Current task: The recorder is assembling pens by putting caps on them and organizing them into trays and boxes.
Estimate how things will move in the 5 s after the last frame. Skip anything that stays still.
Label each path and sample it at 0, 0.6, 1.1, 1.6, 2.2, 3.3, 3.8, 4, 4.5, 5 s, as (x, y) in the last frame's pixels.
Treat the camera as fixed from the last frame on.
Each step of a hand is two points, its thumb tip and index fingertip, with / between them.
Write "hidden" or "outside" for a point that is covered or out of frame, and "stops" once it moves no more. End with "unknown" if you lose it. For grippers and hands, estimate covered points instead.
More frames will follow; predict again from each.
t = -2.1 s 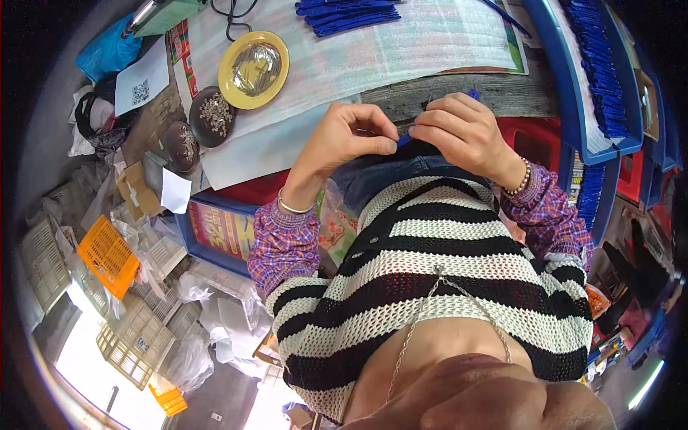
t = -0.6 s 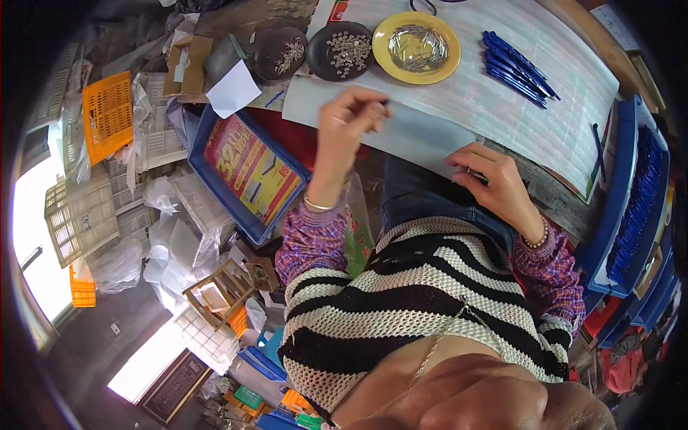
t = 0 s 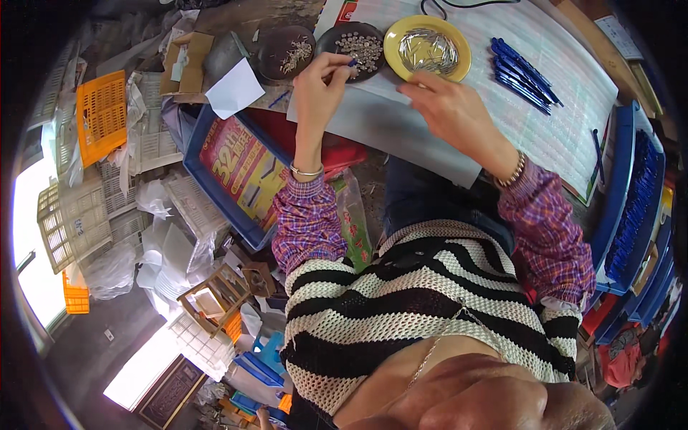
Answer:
blue pen barrel: (349, 64) (346, 78) (436, 101) (480, 132) (481, 135) (488, 143) (490, 146) (493, 147) stops
left hand: (344, 69)/(347, 60) (342, 84)/(342, 73) (431, 105)/(430, 93) (473, 136)/(476, 126) (473, 139)/(476, 130) (482, 148)/(486, 139) (486, 151)/(489, 142) (487, 152)/(492, 144) stops
right hand: (419, 108)/(405, 93) (390, 78)/(377, 70) (452, 117)/(449, 111) (490, 137)/(481, 135) (492, 138)/(481, 135) (501, 147)/(489, 141) (500, 151)/(491, 148) (501, 152)/(494, 150) (501, 150)/(494, 144) (509, 151)/(496, 148)

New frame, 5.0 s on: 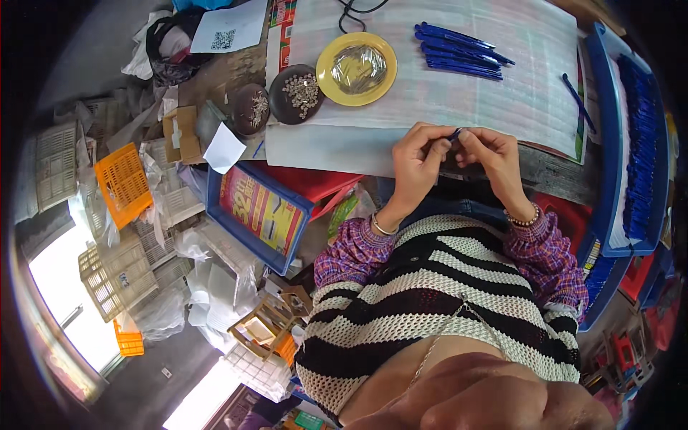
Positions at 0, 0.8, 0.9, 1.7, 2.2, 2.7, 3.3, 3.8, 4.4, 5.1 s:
blue pen barrel: (454, 135) (455, 135) (457, 135) (456, 137) (438, 148) (354, 150) (447, 145) (465, 154) (464, 151) (471, 147)
left hand: (447, 140)/(450, 131) (449, 141)/(453, 132) (449, 141)/(454, 132) (450, 144)/(455, 135) (428, 150)/(432, 143) (380, 143)/(384, 140) (441, 149)/(445, 141) (455, 158)/(461, 151) (455, 155)/(458, 148) (457, 147)/(459, 135)
right hand: (465, 135)/(455, 135) (463, 137)/(457, 135) (464, 137)/(456, 136) (466, 138)/(464, 128) (477, 135)/(471, 130) (475, 146)/(468, 144) (467, 156)/(463, 147) (472, 160)/(473, 150) (475, 157)/(474, 151) (485, 160)/(481, 151)

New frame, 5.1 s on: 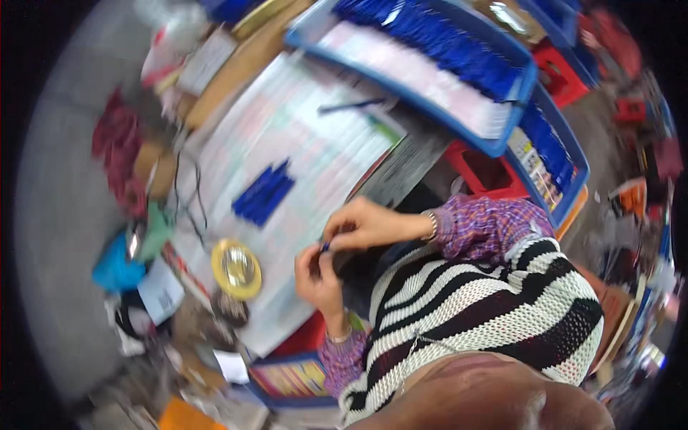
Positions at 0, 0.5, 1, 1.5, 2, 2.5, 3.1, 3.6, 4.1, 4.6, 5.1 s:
blue pen barrel: (326, 246) (358, 227) (536, 175) (537, 133) hidden hidden hidden hidden hidden hidden hidden
blue pen barrel: hidden hidden hidden hidden hidden (270, 178) (270, 178) (273, 171) (259, 182) (297, 210) (326, 219)
left hand: (323, 253)/(315, 246) (349, 239)/(335, 225) (339, 238)/(331, 224) (338, 238)/(332, 224) (340, 238)/(336, 227) (342, 248)/(349, 243) (313, 276)/(313, 273) (261, 299)/(284, 315) (261, 296)/(284, 312) (247, 288)/(256, 288) (226, 263)/(220, 256)
right hand: (337, 248)/(332, 242) (371, 232)/(365, 225) (528, 155)/(522, 151) (533, 121)/(531, 116) (530, 107)/(537, 103) (562, 91)/(557, 79) (318, 152)/(299, 148) (299, 149)/(292, 144) (266, 140)/(267, 137) (306, 191)/(298, 189) (319, 191)/(323, 202)

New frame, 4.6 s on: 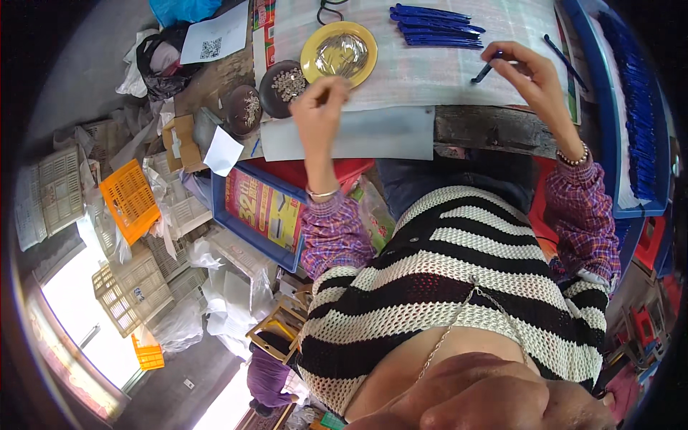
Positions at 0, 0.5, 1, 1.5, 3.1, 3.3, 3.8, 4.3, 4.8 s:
blue pen barrel: (487, 68) (508, 101) (508, 113) (507, 115) (474, 121) (472, 122) (468, 121) (471, 125) (450, 128)
thin silver metal pen insert: hidden hidden hidden (344, 64) (451, 106) (449, 106) (448, 109) (457, 109) hidden
left hand: (338, 82)/(345, 90) (323, 50)/(322, 40) (352, 64)/(348, 55) (340, 67)/(339, 63) (447, 105)/(444, 95) (444, 106)/(441, 99) (442, 100)/(443, 96) (446, 99)/(451, 99) (323, 99)/(321, 91)
right hand: (495, 65)/(486, 57) (507, 78)/(501, 87) (505, 87)/(503, 101) (504, 89)/(504, 104) (475, 124)/(466, 119) (474, 125)/(464, 122) (473, 121)/(461, 122) (475, 125)/(465, 125) (464, 123)/(456, 126)

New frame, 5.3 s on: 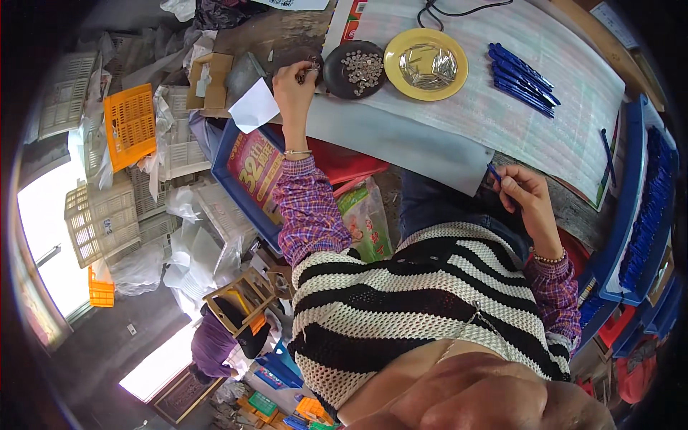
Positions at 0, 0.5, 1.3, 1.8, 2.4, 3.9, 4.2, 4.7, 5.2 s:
small blue pen clip: hidden hidden hidden (296, 110) (456, 138) (425, 118) (295, 109) (297, 105) hidden
left hand: (313, 73)/(309, 67) (296, 82)/(292, 77) (294, 82)/(293, 78) (292, 115)/(289, 110) (442, 140)/(443, 131) (410, 121)/(409, 112) (293, 113)/(292, 107) (292, 108)/(292, 102) (300, 99)/(298, 88)
right hand: (506, 178)/(497, 179) (504, 179)/(496, 180) (501, 179)/(492, 179) (495, 179)/(488, 177) (498, 175)/(495, 163) (510, 176)/(508, 167) (505, 176)/(502, 166) (501, 178)/(499, 168) (501, 181)/(498, 170)

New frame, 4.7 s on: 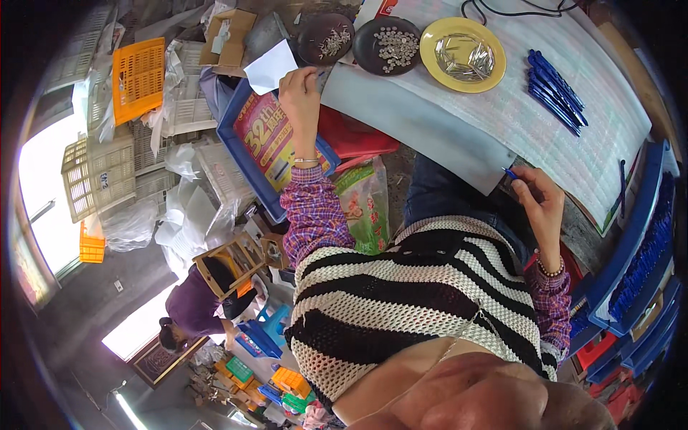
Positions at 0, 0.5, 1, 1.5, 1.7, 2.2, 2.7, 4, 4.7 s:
thin silver metal pen insert: (504, 169) (503, 173) (503, 173) (501, 173) (500, 173) (499, 173) (498, 174) hidden (494, 178)
left hand: (312, 76)/(313, 69) (322, 67)/(322, 55) (321, 67)/(322, 58) (320, 67)/(322, 59) (321, 66)/(321, 58) (317, 57)/(315, 52) (317, 48)/(315, 44) (405, 46)/(406, 41) (396, 54)/(398, 49)

